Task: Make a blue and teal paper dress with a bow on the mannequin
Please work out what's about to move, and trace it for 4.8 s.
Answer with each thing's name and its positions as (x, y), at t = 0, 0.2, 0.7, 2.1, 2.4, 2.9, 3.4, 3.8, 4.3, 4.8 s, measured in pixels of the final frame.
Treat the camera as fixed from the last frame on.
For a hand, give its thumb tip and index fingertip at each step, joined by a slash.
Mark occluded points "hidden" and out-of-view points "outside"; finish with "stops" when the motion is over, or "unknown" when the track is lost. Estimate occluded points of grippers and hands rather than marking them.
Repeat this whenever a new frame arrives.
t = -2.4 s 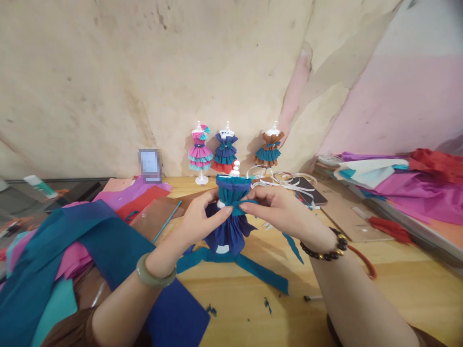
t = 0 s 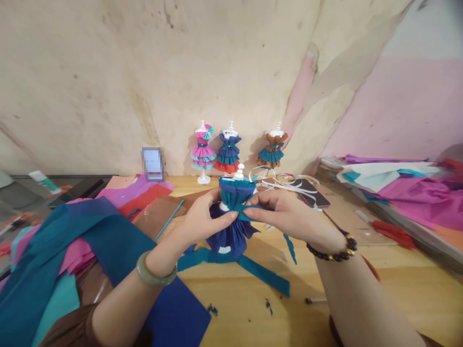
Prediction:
teal paper strip: (250, 208) (249, 210) (248, 209) (282, 242) (280, 242) (274, 239) (275, 240) (276, 241) (282, 246) (282, 245)
right hand: (243, 211)/(245, 218) (243, 212)/(244, 219) (242, 214)/(241, 218) (241, 210)/(244, 215) (242, 209)/(242, 210) (241, 209)/(244, 208) (240, 210)/(244, 211) (240, 211)/(241, 210) (240, 210)/(244, 213) (240, 208)/(248, 215)

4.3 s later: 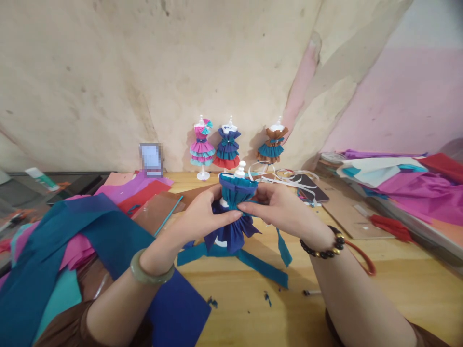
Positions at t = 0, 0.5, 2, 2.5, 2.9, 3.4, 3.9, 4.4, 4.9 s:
mannequin with blue and teal paper dress: (231, 216) (232, 215) (233, 213) (234, 213) (233, 213) (223, 209) (226, 218) stops
teal paper strip: (281, 240) (281, 239) (281, 239) (289, 241) (288, 243) (259, 205) (265, 232) (272, 267) (269, 260)
left hand: (242, 212)/(240, 194) (240, 207)/(240, 191) (241, 212)/(244, 195) (243, 212)/(244, 196) (240, 205)/(239, 192) (234, 195)/(234, 189) stops
right hand: (239, 205)/(243, 208) (239, 203)/(248, 210) (243, 207)/(245, 212) (242, 205)/(248, 214) (241, 205)/(244, 211) (245, 203)/(243, 194) (240, 210)/(233, 212) stops

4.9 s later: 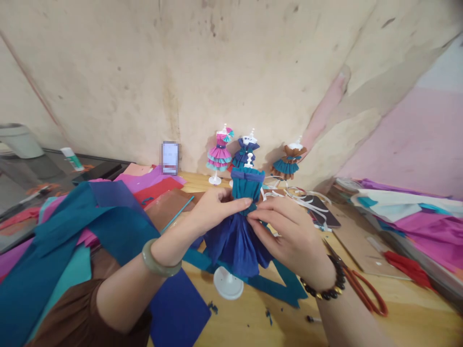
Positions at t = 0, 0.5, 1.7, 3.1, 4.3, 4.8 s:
mannequin with blue and teal paper dress: (240, 221) (241, 220) (245, 222) (246, 224) (248, 226) (250, 228)
teal paper strip: (283, 271) (276, 253) (288, 254) (295, 253) (298, 258) (299, 253)
left hand: (253, 201)/(251, 199) (253, 205)/(254, 202) (256, 216)/(258, 208) (258, 222)/(260, 213) (255, 228)/(260, 215) (258, 230)/(261, 217)
right hand: (253, 219)/(249, 219) (260, 210)/(258, 211) (261, 219)/(257, 225) (260, 228)/(257, 232) (259, 223)/(258, 229) (260, 226)/(264, 232)

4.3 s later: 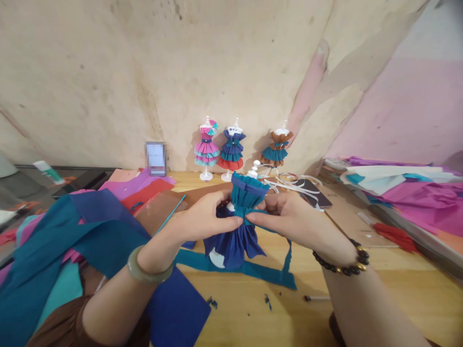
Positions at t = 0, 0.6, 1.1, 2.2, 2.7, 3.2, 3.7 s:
mannequin with blue and teal paper dress: (237, 220) (239, 221) (240, 221) (228, 219) (225, 216) (231, 216) (232, 217)
teal paper strip: (288, 245) (289, 240) (291, 242) hidden (240, 200) (257, 224) (254, 222)
right hand: (247, 215)/(248, 222) (249, 218)/(254, 224) (248, 220)/(252, 223) (242, 210)/(234, 213) (248, 211)/(243, 213) (241, 208)/(248, 208) (244, 210)/(251, 215)

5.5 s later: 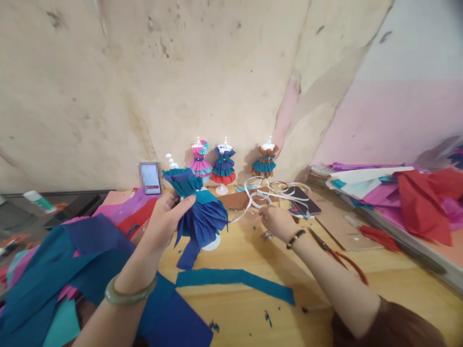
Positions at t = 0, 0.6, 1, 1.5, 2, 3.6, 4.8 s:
mannequin with blue and teal paper dress: (194, 204) (219, 226) (223, 231) (223, 231) (224, 232) (225, 230) (223, 224)
teal paper strip: (206, 198) (233, 222) (241, 234) (242, 227) (246, 224) (252, 246) (256, 251)
left hand: (198, 196)/(197, 188) (225, 216)/(226, 207) (231, 223)/(233, 215) (231, 224)/(234, 211) (233, 228)/(235, 214) (231, 226)/(229, 219) (228, 220)/(227, 209)
right hand: (266, 218)/(261, 220) (248, 205)/(246, 205) (233, 227)/(238, 221) (235, 227)/(230, 227) (233, 223)/(236, 228) (232, 224)/(240, 236) (232, 224)/(232, 234)

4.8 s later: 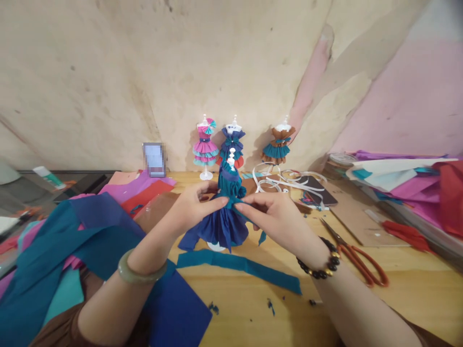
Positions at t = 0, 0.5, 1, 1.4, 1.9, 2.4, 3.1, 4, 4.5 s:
teal paper strip: (262, 236) (250, 238) (253, 236) (254, 236) (254, 238) (252, 238) (228, 204) (234, 207) (248, 208)
left hand: (232, 201)/(231, 190) (230, 200)/(233, 190) (234, 201)/(235, 190) (236, 204)/(232, 201) (233, 201)/(233, 199) (232, 201)/(232, 193) (226, 195)/(228, 186) (231, 201)/(232, 190) (232, 201)/(233, 192)
right hand: (236, 206)/(236, 216) (232, 209)/(223, 208) (236, 203)/(233, 208) (237, 201)/(236, 207) (237, 200)/(239, 210) (236, 203)/(235, 210) (231, 210)/(223, 210) (236, 205)/(229, 207) (236, 204)/(230, 206)

